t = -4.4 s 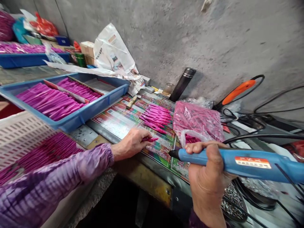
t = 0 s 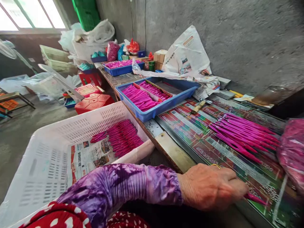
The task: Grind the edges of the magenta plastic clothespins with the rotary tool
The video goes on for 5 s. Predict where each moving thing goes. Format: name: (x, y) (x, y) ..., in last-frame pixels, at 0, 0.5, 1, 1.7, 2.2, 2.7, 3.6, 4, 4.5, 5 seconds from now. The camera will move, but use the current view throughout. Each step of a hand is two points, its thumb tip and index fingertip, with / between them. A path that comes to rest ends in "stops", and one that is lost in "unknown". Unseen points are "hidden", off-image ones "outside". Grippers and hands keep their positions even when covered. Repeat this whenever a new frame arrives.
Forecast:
magenta plastic clothespin: (250, 197) (232, 197) (224, 227) outside outside outside (227, 227) (224, 227) stops
left hand: (239, 195)/(235, 193) (234, 202)/(230, 204) outside/(221, 227) outside outside outside outside outside outside outside

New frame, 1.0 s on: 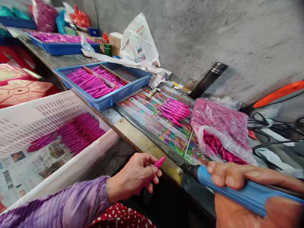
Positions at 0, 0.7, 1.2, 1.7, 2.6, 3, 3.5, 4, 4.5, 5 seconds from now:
blue rotary tool: (247, 195) (248, 205) (239, 201) (240, 200) (213, 175) (218, 178) (208, 174) (206, 170) (262, 208) (299, 206)
magenta plastic clothespin: (155, 168) (156, 178) (156, 178) (158, 175) (161, 169) (160, 169) (161, 169) (160, 169) (157, 161) (139, 132)
left hand: (164, 170)/(161, 171) (169, 175)/(162, 176) (170, 178)/(164, 178) (173, 171)/(161, 177) (165, 172)/(162, 176) (164, 172)/(162, 176) (164, 173)/(163, 177) (163, 172)/(163, 176) (158, 160)/(159, 163) (138, 114)/(138, 117)

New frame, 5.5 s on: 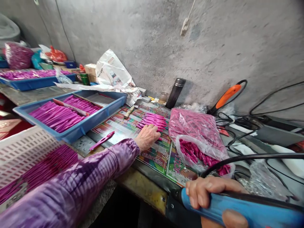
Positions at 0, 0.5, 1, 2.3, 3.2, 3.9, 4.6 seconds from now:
blue rotary tool: (245, 210) (249, 206) (243, 182) (252, 194) (267, 203) (270, 211) (272, 217)
magenta plastic clothespin: (153, 135) (156, 134) (155, 139) (169, 172) stops
left hand: (156, 136)/(155, 138) (157, 135)/(157, 138) (153, 141)/(155, 142) (164, 170)/(162, 174) stops
right hand: (232, 208)/(211, 192) (229, 191)/(215, 183) (213, 161)/(212, 164) (279, 184)/(235, 174) (285, 191)/(238, 179) (278, 192)/(244, 186) (285, 201)/(244, 190)

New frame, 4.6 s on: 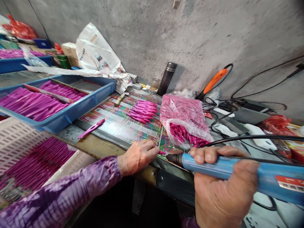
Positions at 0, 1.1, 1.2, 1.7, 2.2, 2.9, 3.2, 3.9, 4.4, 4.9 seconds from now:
blue rotary tool: (240, 172) (242, 174) (243, 173) (239, 167) (238, 170) (242, 175) (239, 181) (205, 199) (185, 196) (175, 194)
magenta plastic clothespin: (161, 153) (161, 154) (161, 153) (160, 153) (162, 154) (159, 154) (151, 158) (133, 181) (135, 184) (136, 182)
left hand: (155, 152)/(155, 154) (156, 152)/(156, 154) (156, 152)/(155, 155) (157, 152)/(152, 157) (156, 152)/(158, 153) (156, 153)/(156, 155) (151, 160)/(153, 164) (143, 183)/(137, 185) (144, 180)/(138, 185) (143, 180)/(139, 184)
right hand: (251, 158)/(221, 156) (261, 161)/(228, 158) (269, 163)/(229, 157) (257, 155)/(221, 152) (261, 159)/(225, 156) (266, 162)/(229, 158) (270, 173)/(230, 164) (206, 195)/(188, 179) (188, 191)/(177, 180) (187, 194)/(174, 181)

